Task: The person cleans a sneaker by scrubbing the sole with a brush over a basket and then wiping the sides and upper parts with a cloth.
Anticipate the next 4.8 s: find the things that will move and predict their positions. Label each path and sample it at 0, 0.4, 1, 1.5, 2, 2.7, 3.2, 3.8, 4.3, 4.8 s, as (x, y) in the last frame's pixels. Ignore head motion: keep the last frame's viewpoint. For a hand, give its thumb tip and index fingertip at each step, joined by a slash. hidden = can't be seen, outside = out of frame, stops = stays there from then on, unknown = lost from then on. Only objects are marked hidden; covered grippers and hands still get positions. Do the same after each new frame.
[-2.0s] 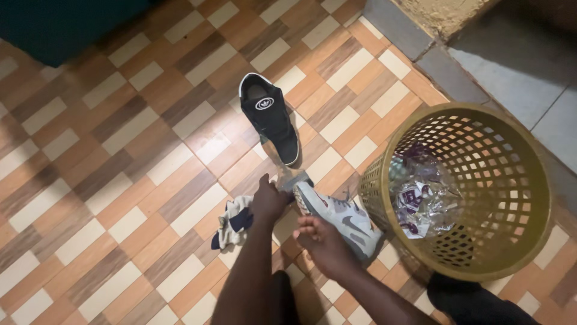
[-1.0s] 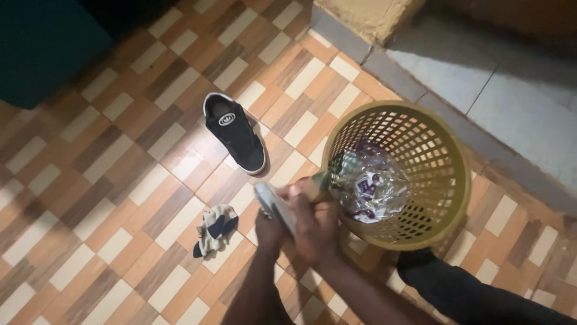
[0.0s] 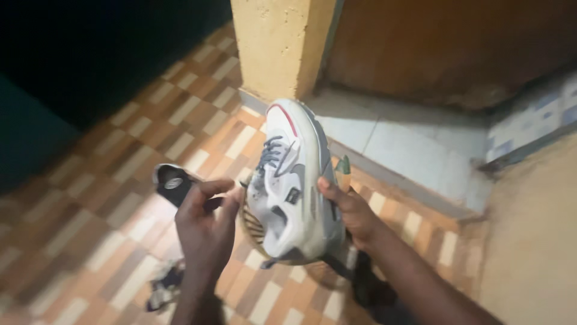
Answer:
white and grey sneaker: (294, 185) (292, 187) (293, 187) (283, 181) (289, 190) (266, 222) (242, 240) (239, 240) (235, 239) (243, 246)
wide paintbrush with wooden handle: (343, 194) (338, 192) (339, 197) (333, 196) (334, 195) (313, 221) (302, 187) (320, 174) (309, 177) (314, 171)
left hand: (237, 197)/(229, 186) (274, 212)/(260, 190) (257, 210)/(261, 188) (236, 189)/(254, 208) (269, 207)/(285, 194) (285, 225)/(285, 201) (274, 243)/(259, 201) (259, 254)/(250, 217) (247, 250)/(243, 219) (256, 237)/(255, 211)
right hand: (320, 182)/(297, 190) (314, 184)/(300, 189) (320, 183)/(301, 190) (306, 191)/(302, 192) (314, 188)/(301, 202) (291, 210)/(280, 222) (310, 165)/(293, 168) (305, 165)/(312, 165) (306, 170)/(308, 168) (305, 169)/(315, 160)

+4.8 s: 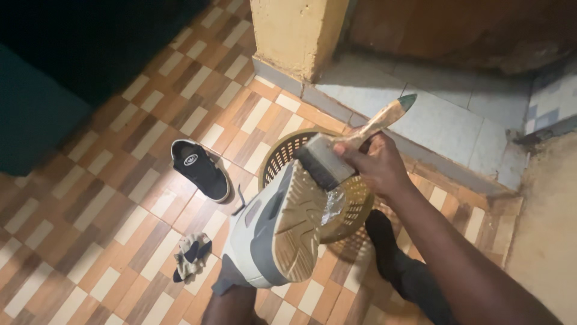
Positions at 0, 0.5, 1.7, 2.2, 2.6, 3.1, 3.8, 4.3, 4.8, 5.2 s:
white and grey sneaker: (275, 226) (251, 211) hidden hidden hidden hidden (266, 211) (262, 214) (266, 223) (267, 210)
wide paintbrush with wooden handle: (349, 144) (352, 145) (352, 148) (357, 133) (353, 138) (362, 133) (352, 145) (360, 141) (348, 146) (350, 146)
left hand: (288, 216)/(285, 188) (267, 215)/(262, 191) unknown
right hand: (341, 143)/(349, 133) (335, 154)/(341, 146) (356, 144)/(341, 144) (352, 128)/(345, 130) (352, 131)/(342, 136) (351, 131)/(347, 135) (350, 139)/(336, 147) (349, 137)/(349, 137) (340, 139)/(347, 150) (333, 142)/(336, 148)

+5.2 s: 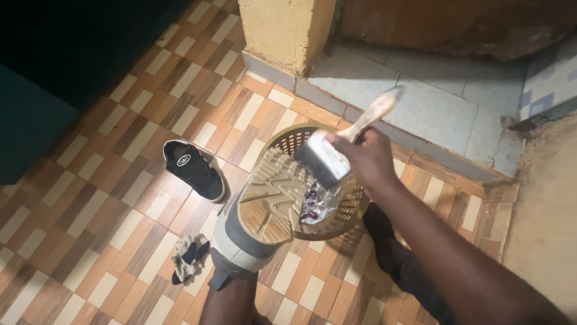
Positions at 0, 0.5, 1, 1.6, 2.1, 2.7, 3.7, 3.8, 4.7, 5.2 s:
white and grey sneaker: (261, 209) (269, 213) (271, 208) (270, 218) (275, 218) (278, 212) (271, 210) (274, 214) (268, 210) (266, 214)
wide paintbrush with wooden handle: (344, 142) (354, 135) (350, 137) (327, 174) (332, 160) (363, 134) (332, 161) (335, 155) (330, 146) (331, 148)
left hand: (293, 209)/(291, 185) (300, 213)/(292, 169) (310, 207)/(292, 164) (317, 223)/(296, 182) (316, 217)/(296, 182) (254, 202)/(274, 188) (309, 214)/(292, 175) (308, 216)/(291, 179) (304, 219)/(287, 175) (307, 223)/(292, 180)
right hand: (327, 138)/(330, 144) (346, 127)/(339, 128) (343, 125)/(340, 123) (340, 147)/(319, 152) (337, 145)/(326, 144) (366, 118)/(356, 120) (340, 137)/(336, 142) (332, 135)/(329, 137) (331, 133)/(323, 132) (335, 135)/(327, 133)

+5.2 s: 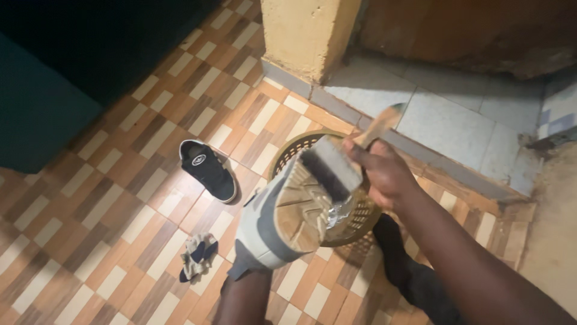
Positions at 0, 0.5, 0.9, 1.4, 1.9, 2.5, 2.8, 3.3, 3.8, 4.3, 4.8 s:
wide paintbrush with wooden handle: (345, 155) (351, 153) (336, 164) (337, 160) (354, 152) (363, 145) (367, 144) (379, 140) (384, 140) (354, 145) (335, 164)
left hand: (319, 226)/(306, 184) (320, 228)/(310, 188) (313, 214)/(303, 181) (291, 190)/(299, 169) (312, 208)/(300, 171) (306, 206)/(297, 173) (279, 206)/(284, 182) (262, 215)/(275, 199) (256, 215)/(270, 200) (273, 204)/(286, 189) (269, 197)/(288, 189)
right hand: (350, 142)/(342, 140) (345, 140)/(341, 141) (338, 149)/(322, 149) (338, 143)/(328, 144) (348, 141)/(344, 144) (362, 130)/(357, 131) (355, 134)/(354, 139) (367, 133)/(368, 130) (374, 126)/(376, 128) (357, 135)/(353, 131) (342, 155)/(339, 140)

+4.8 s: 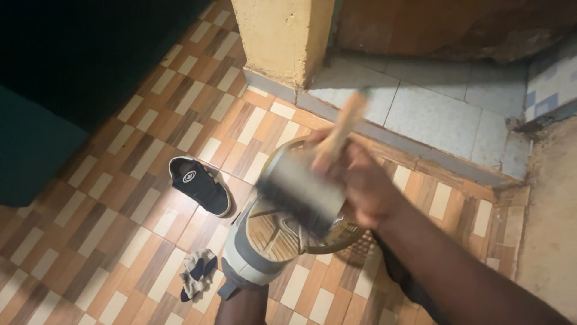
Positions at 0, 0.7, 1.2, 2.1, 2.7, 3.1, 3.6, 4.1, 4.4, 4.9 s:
white and grey sneaker: (266, 233) (272, 224) (271, 218) (274, 226) (280, 227) (279, 233) (271, 230) (268, 223) (268, 226) (266, 212)
wide paintbrush with wooden handle: (317, 172) (347, 143) (369, 137) (347, 145) (343, 145) (346, 141) (338, 147) (331, 157) (357, 137) (352, 130)
left hand: (258, 210)/(277, 199) (251, 221)/(266, 209) (250, 215)/(263, 202) (264, 213)/(279, 201) (276, 211)/(280, 191) (285, 221)/(283, 196) (296, 224)/(282, 188) (301, 219)/(287, 185) (257, 216)/(273, 201) (250, 208)/(264, 192)
right hand: (322, 162)/(319, 147) (336, 138)/(338, 138) (348, 137)/(356, 132) (326, 145)/(333, 140) (345, 133)/(336, 136) (335, 135)/(338, 135) (335, 138)/(329, 133) (335, 146)/(329, 142) (339, 134)/(344, 131) (338, 129)/(340, 131)

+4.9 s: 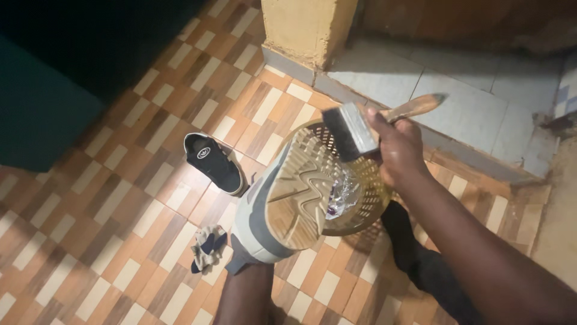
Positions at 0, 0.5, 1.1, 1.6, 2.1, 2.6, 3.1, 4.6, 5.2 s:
white and grey sneaker: (284, 199) (294, 214) (288, 213) (290, 209) (300, 215) (301, 217) (296, 210) (148, 305) (160, 286)
wide paintbrush with wooden handle: (376, 122) (366, 130) (359, 145) (376, 142) (384, 136) (398, 129) (395, 131) (243, 218) (243, 218)
grey and navy cloth: (208, 248) (208, 248) (208, 248) (208, 248) (208, 248) (208, 248) (208, 248) (208, 248) (240, 249)
left hand: (268, 193)/(283, 178) (279, 209)/(291, 195) (285, 202)/(294, 189) (292, 207)/(299, 195) (297, 204)/(304, 194) (293, 212)/(298, 201) (287, 209)/(290, 198) outside (176, 303)/(177, 296)
right hand: (363, 119)/(364, 122) (363, 122)/(361, 127) (358, 132)/(358, 123) (375, 119)/(369, 128) (379, 113)/(370, 127) (388, 104)/(386, 118) (375, 121)/(373, 119) (240, 249)/(238, 227) (255, 246)/(248, 234)

